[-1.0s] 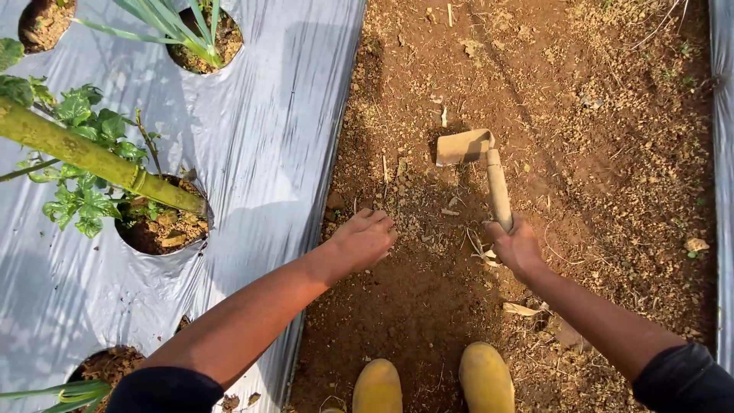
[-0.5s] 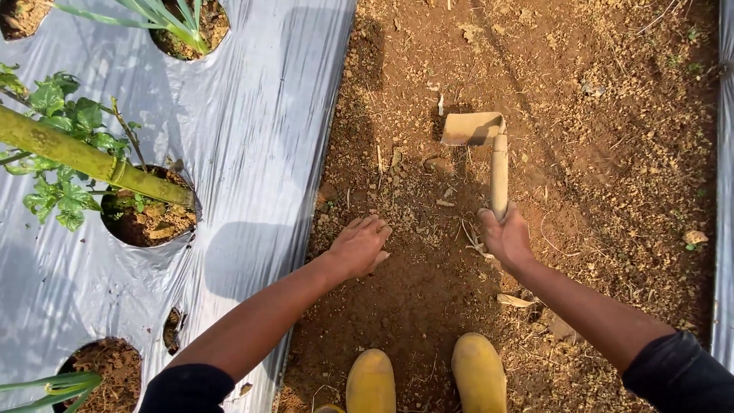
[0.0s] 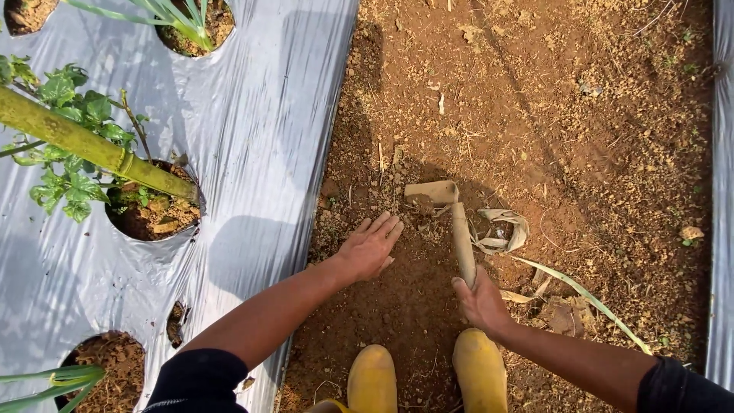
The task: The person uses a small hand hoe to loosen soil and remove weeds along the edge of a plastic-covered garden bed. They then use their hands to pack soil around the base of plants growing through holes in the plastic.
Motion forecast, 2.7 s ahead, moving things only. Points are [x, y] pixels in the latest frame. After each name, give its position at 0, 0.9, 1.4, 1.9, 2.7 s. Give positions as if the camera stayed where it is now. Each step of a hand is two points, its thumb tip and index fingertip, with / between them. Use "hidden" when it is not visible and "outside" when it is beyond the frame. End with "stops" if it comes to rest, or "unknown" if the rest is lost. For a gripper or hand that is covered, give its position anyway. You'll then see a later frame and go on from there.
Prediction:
small hand hoe with wooden handle: [459, 218] [456, 204] [441, 179] [447, 160] [436, 150]
left hand: [390, 260]/[399, 228] [378, 264]/[382, 232] [376, 263]/[377, 230] [381, 262]/[381, 231] [371, 255]/[378, 226]
right hand: [458, 280]/[461, 281] [467, 264]/[468, 258] [443, 235]/[444, 230] [444, 225]/[444, 218] [425, 212]/[432, 207]

